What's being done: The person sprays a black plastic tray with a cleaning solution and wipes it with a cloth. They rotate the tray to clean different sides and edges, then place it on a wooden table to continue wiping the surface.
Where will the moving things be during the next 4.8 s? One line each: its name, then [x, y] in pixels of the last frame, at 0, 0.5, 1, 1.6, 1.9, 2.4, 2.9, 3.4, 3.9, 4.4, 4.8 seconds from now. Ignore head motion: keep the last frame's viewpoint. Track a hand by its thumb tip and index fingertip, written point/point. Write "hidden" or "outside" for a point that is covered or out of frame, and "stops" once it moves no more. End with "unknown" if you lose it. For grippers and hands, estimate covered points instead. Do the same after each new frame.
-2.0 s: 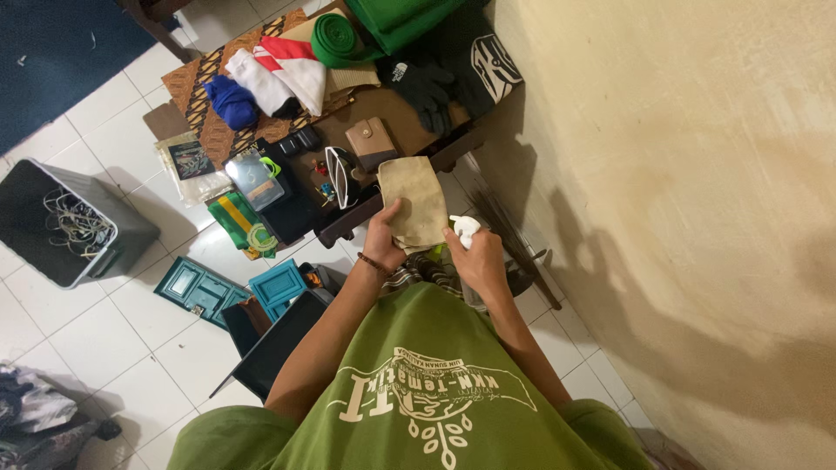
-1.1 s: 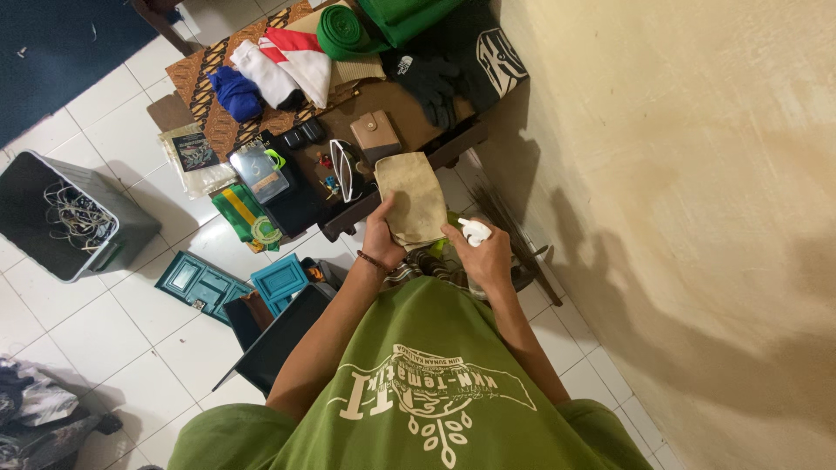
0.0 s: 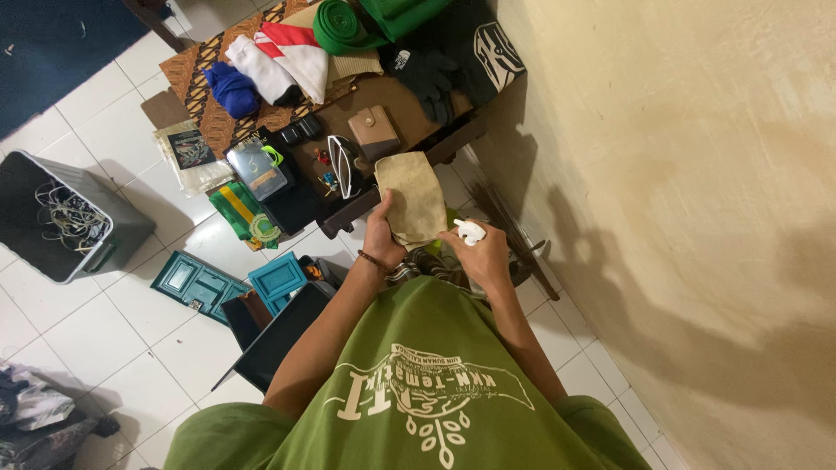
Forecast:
beige cleaning cloth: [413, 197] [412, 196] [408, 194] [406, 194] [407, 196] [380, 209] [344, 348] [352, 451] outside outside [325, 467]
clear spray bottle with white nozzle: [470, 238] [476, 243] [476, 235] [465, 233] [465, 234] [435, 234] [404, 286] [371, 317] [367, 336] [364, 350] [347, 337]
left hand: [386, 190]/[410, 188] [386, 190]/[409, 185] [382, 190]/[406, 188] [383, 188]/[406, 187] [385, 193]/[405, 192] [384, 219]/[382, 208] [341, 347]/[336, 349] [348, 451]/[344, 449] outside/[330, 469] outside/[329, 469] [323, 466]/[318, 459]
right hand: [443, 236]/[452, 239] [448, 236]/[467, 230] [444, 228]/[459, 232] [441, 232]/[454, 233] [436, 233]/[453, 235] [408, 239]/[429, 235] [374, 306]/[376, 292] [341, 336]/[351, 319] [343, 344]/[349, 331] [335, 357]/[336, 341] [322, 352]/[331, 335]

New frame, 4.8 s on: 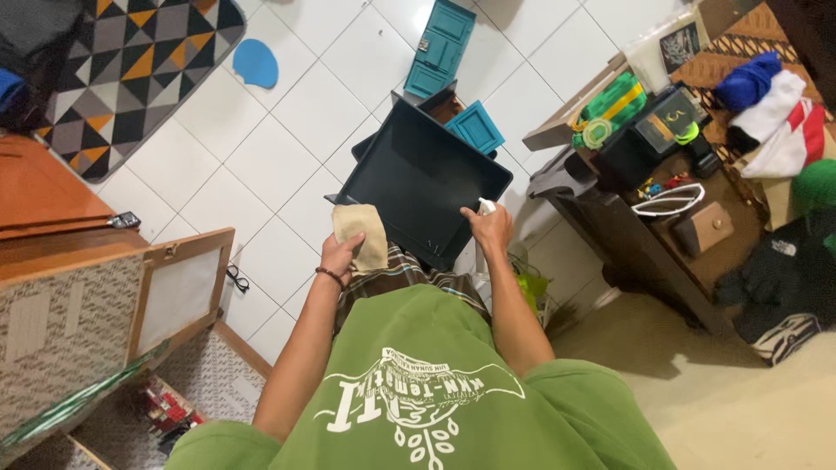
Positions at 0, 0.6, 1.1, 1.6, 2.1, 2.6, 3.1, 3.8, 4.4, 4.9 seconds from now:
beige cleaning cloth: [361, 235] [339, 178] [329, 142] [304, 138] [308, 141] [307, 139] [305, 141] [297, 141] stops
clear spray bottle with white nozzle: [485, 236] [461, 221] [394, 214] [399, 213] [439, 237] [441, 260] [415, 266] [376, 217] [419, 248] [426, 240]
left hand: [364, 234]/[363, 224] [339, 180]/[342, 171] [329, 142]/[335, 133] [304, 138]/[310, 129] [309, 140]/[316, 131] [307, 140]/[314, 131] [305, 142]/[311, 134] [297, 142]/[302, 132] stops
right hand: [465, 212]/[483, 218] [453, 209]/[463, 217] [377, 200]/[396, 206] [395, 199]/[408, 205] [440, 225]/[454, 228] [438, 251]/[454, 260] [418, 266]/[427, 270] [364, 221]/[385, 220] [418, 240]/[429, 244] [428, 231]/[438, 234]

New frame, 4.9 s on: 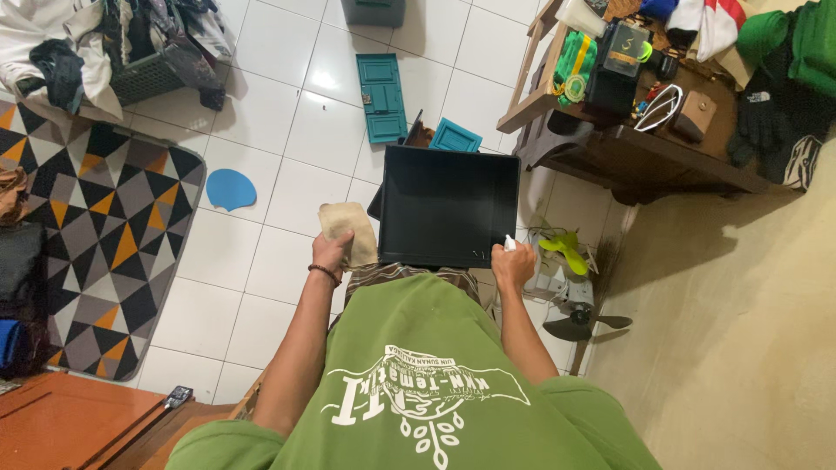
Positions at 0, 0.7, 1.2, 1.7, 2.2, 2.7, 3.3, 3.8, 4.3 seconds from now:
beige cleaning cloth: [349, 232] [349, 237] [415, 218] [478, 206] [477, 208] [482, 211] [480, 220] [464, 234] [435, 258]
clear spray bottle with white nozzle: [509, 252] [496, 253] [544, 283] [659, 272] [824, 136] [783, 96] [816, 92] stops
left hand: [351, 234]/[349, 226] [353, 236]/[350, 229] [417, 218]/[415, 210] [481, 204]/[477, 195] [483, 207]/[471, 201] [487, 212]/[475, 208] [485, 220]/[476, 215] [459, 242]/[459, 223] [427, 268]/[430, 255]
right hand: [501, 246]/[509, 244] [482, 243]/[493, 248] [536, 264]/[541, 268] [666, 255]/[672, 265] outside [807, 94]/[821, 94] [657, 174]/[652, 179] [504, 242]/[495, 240] [456, 262]/[453, 256]

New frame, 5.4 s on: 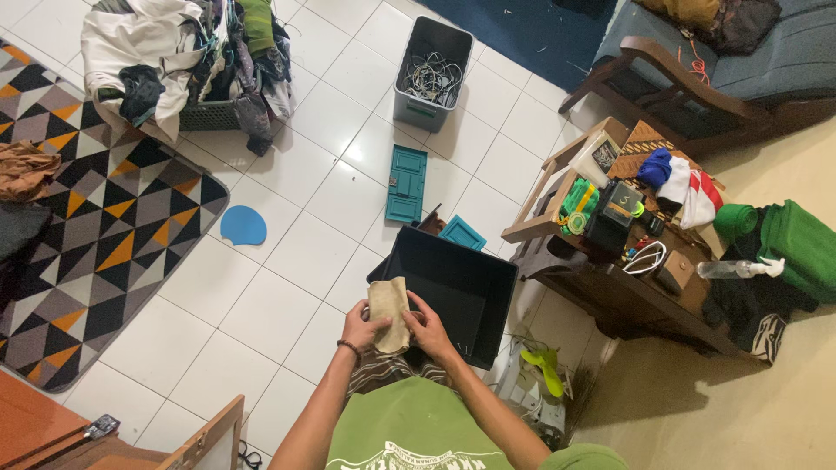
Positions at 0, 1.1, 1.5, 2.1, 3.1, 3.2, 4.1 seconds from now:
beige cleaning cloth: [388, 315] [414, 321] [475, 304] [469, 274] [465, 253] [464, 254] [426, 285]
black plastic tray: [448, 296] [448, 296] [448, 296] [458, 295] [460, 279] [460, 278] [455, 269]
left hand: [390, 320]/[381, 305] [396, 320]/[395, 309] [410, 337]/[399, 332] [421, 338]/[414, 346] [418, 331]/[414, 333] [418, 331]/[414, 333] [417, 323]/[409, 322]
right hand: [403, 317]/[406, 294] [428, 323]/[422, 306] [488, 313]/[474, 300] [459, 284]/[463, 264] [452, 260]/[454, 246] [452, 262]/[453, 248] [434, 277]/[429, 280]

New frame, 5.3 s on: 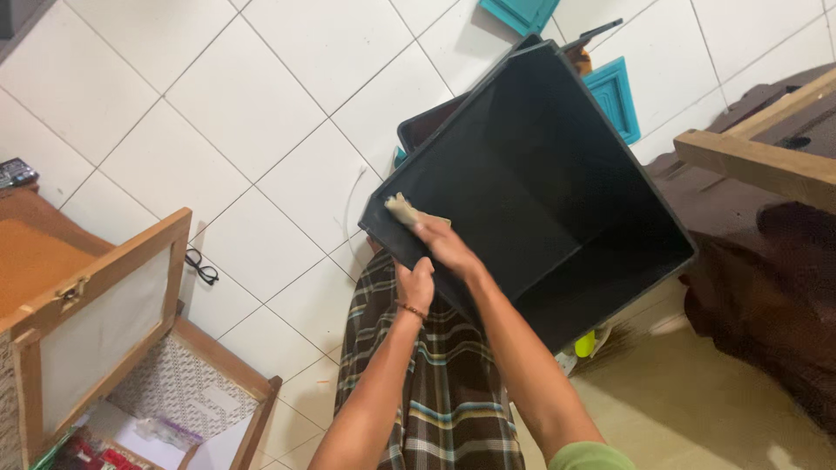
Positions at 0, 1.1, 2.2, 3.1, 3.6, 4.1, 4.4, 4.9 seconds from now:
beige cleaning cloth: [415, 217] [432, 203] [526, 118] [601, 221] [526, 214] [463, 254] [427, 188] [431, 222]
black plastic tray: [525, 206] [537, 198] [528, 191] [536, 193] [542, 192] [541, 204] stops
right hand: [419, 225]/[410, 219] [416, 216]/[404, 195] [528, 151]/[509, 116] [581, 230]/[602, 216] [518, 259]/[510, 210] [485, 277]/[459, 253] [457, 206]/[436, 186] [449, 246]/[427, 222]

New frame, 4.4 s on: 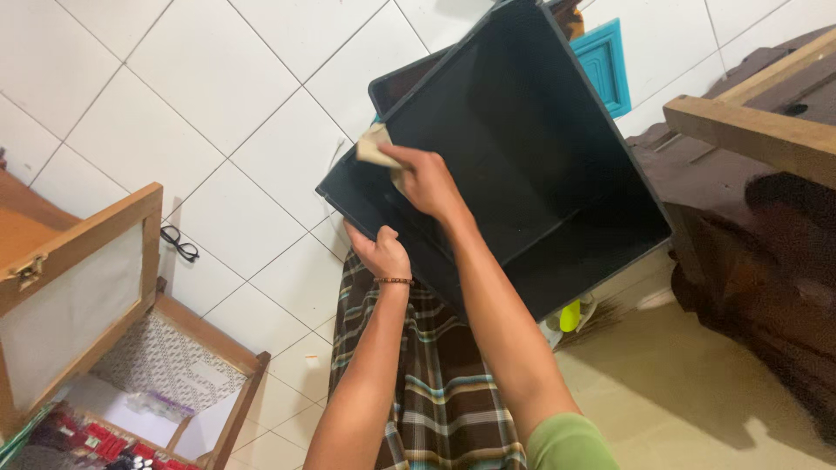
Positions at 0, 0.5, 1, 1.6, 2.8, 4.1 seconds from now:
beige cleaning cloth: [379, 149] [388, 188] [453, 251] [439, 214] [438, 202] [454, 369]
black plastic tray: [496, 167] [497, 167] [492, 165] [501, 161] [492, 151] [536, 238]
left hand: [388, 229]/[357, 201] [390, 230]/[362, 203] [389, 226]/[359, 198] [386, 217]/[356, 192] [348, 200]/[343, 182] [317, 293]/[336, 267]
right hand: [411, 170]/[389, 147] [406, 214]/[382, 188] [467, 269]/[451, 254] [436, 207]/[439, 186] [440, 198]/[428, 176] [467, 393]/[451, 366]

